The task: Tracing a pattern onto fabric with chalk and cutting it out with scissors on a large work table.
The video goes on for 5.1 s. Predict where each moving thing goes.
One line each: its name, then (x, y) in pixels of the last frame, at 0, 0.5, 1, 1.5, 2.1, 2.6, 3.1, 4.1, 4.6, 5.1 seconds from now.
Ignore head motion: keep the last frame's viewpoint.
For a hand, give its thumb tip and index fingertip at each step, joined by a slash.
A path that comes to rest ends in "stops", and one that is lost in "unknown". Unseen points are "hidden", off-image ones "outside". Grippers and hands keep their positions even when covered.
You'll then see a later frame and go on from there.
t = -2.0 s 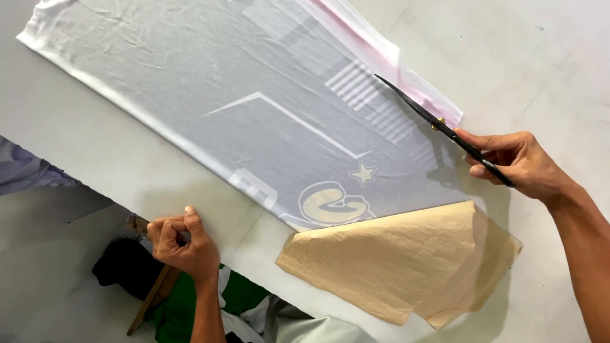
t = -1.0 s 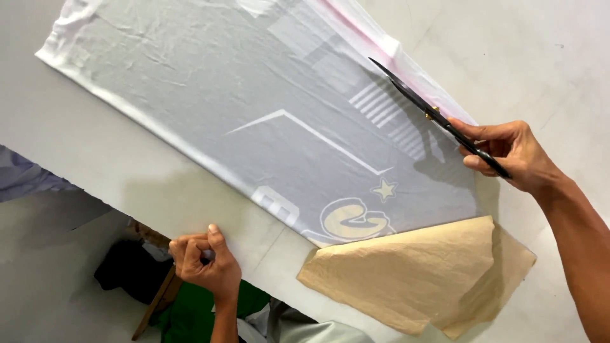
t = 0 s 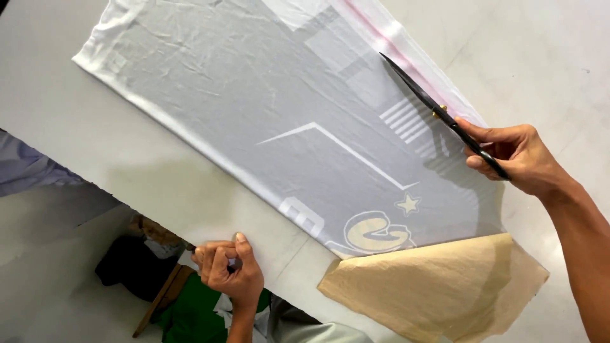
black tailor scissors: (440, 112) (426, 98) (411, 79) (397, 65) (384, 49) (371, 36) (353, 17) outside outside outside
right hand: (467, 162)/(456, 124) (451, 149)/(441, 109) (439, 129)/(426, 92) (429, 116)/(414, 79) (416, 100)/(401, 61) (401, 85)/(387, 48) (382, 72)/(371, 31) (354, 35)/(341, 1) (341, 21)/outside (316, 11)/outside

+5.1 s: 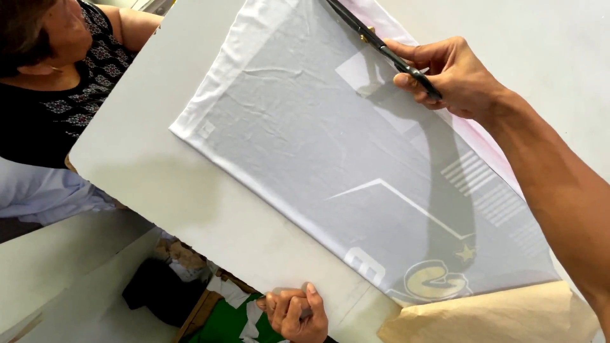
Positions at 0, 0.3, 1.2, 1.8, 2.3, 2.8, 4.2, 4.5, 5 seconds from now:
black tailor scissors: (370, 36) (367, 29) (350, 3) outside outside outside outside outside outside
gray printed fabric panel: (376, 194) (376, 194) (376, 194) (376, 194) (376, 194) (376, 194) (376, 194) (376, 194) (388, 190)
brown paper pattern with red markings: (488, 318) (488, 318) (488, 318) (488, 318) (488, 318) (488, 318) outside outside outside
left hand: (307, 286)/(309, 313) (308, 286)/(310, 314) (309, 288)/(310, 317) (306, 275)/(312, 292) (448, 342)/outside outside (408, 298)/(396, 300) (412, 296)/(402, 296) (409, 296)/(401, 298)
right hand: (395, 85)/(382, 47) (393, 68)/(378, 39) (373, 52)/(358, 14) (592, 276)/outside outside outside outside outside outside

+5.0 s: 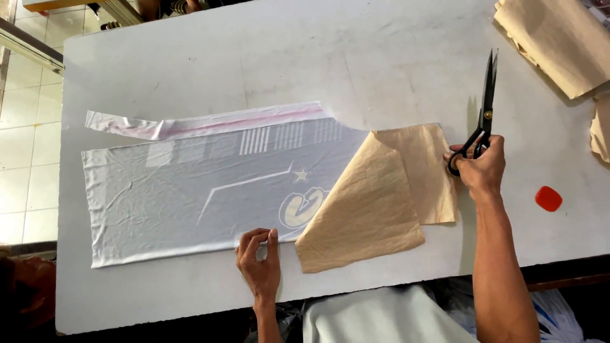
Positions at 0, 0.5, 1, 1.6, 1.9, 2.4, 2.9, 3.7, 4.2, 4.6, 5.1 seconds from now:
black tailor scissors: (487, 115) (525, 109) (470, 205) (292, 207) (218, 295) (136, 340) (130, 315) (121, 300) (123, 284) (125, 269) (119, 253)
gray printed fabric panel: (231, 191) (257, 191) (301, 185) (269, 197) stops
brown paper pattern with red markings: (381, 195) (403, 194) (395, 200) (112, 237) stops
long white fabric strip with pink stripe: (207, 124) (207, 124) (207, 124) (94, 140) (90, 110) (4, 129) stops
short white fabric strip: (96, 208) (115, 208) (152, 201) (116, 195) stops
left hand: (274, 232)/(276, 238) (242, 247)/(244, 252) (158, 256)/(162, 261) (75, 150)/(78, 143) (76, 107)/(40, 89) (93, 265)/(85, 209) stops
right hand: (449, 156)/(477, 145) (479, 153)/(511, 136) (411, 118)/(419, 84) (281, 256)/(295, 223) outside/(223, 312) outside outside/(137, 327) outside/(127, 312) (96, 327)/(125, 297) (97, 313)/(127, 283) (93, 294)/(123, 265)

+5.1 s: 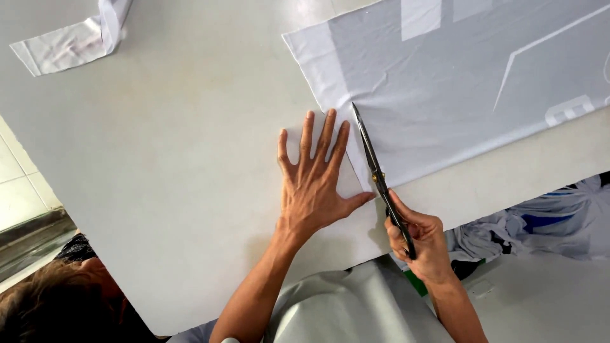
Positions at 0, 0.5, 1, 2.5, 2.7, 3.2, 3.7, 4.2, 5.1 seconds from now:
black tailor scissors: (378, 178) (373, 161) (366, 143) (353, 106) (352, 108) (385, 166) (497, 245) (553, 251) (515, 219)
short white fabric strip: (336, 100) (336, 100) (336, 100) (336, 100) (336, 100) (330, 128) (376, 190) (409, 228) (428, 257)
left hand: (376, 195)/(348, 123) (373, 196)/(347, 122) (373, 193)/(346, 122) (370, 198)/(343, 126) (370, 201)/(343, 129) (356, 185)/(350, 172) (403, 230)/(402, 236) (444, 274)/(447, 281) (484, 328)/(466, 315)
right hand: (388, 232)/(390, 191) (383, 219)/(386, 175) (378, 198)/(380, 157) (376, 152)/(370, 120) (370, 158)/(369, 120) (377, 201)/(385, 158) (475, 271)/(472, 232) (541, 257)/(523, 233) (529, 238)/(507, 210)

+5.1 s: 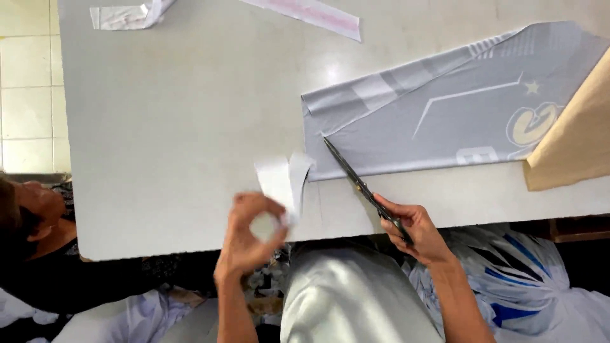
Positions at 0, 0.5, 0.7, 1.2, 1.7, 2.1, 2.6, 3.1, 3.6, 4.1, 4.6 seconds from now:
black tailor scissors: (362, 188) (577, 209) outside outside outside outside outside stops
brown paper pattern with red markings: (577, 138) (577, 138) (577, 138) (577, 138) (577, 138) (577, 138) outside outside outside outside (603, 26)
left hand: (292, 234)/(288, 228) (411, 176)/(413, 171) (486, 160)/(489, 156) (558, 86)/(557, 74) (539, 89)/(534, 65) outside (609, 99)/outside outside/(571, 62) outside/(581, 75) outside outside
right hand: (386, 222)/(377, 198) (548, 261)/(530, 219) (597, 255)/outside outside outside outside outside outside outside outside outside

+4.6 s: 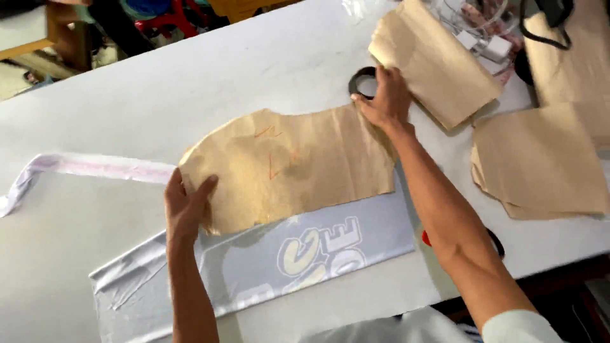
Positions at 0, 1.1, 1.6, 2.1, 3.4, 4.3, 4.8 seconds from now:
gray printed fabric panel: (248, 264) (248, 264) (248, 264) (248, 264) (248, 264) (253, 270) (250, 292)
brown paper pattern with red markings: (291, 167) (265, 221) (273, 218) (281, 232) hidden (388, 226) (388, 226)
squarish brown paper pattern pieces: (539, 162) (552, 131) (526, 173) (526, 173) hidden hidden hidden
left hand: (219, 171)/(189, 165) (205, 271)/(176, 256) (206, 252)/(171, 233) (207, 267)/(186, 245) (299, 251)/(296, 240) outside/(67, 339) outside
right hand: (354, 98)/(374, 68) (590, 169)/(581, 180) (470, 187)/(472, 185) (378, 195)/(385, 197) unknown

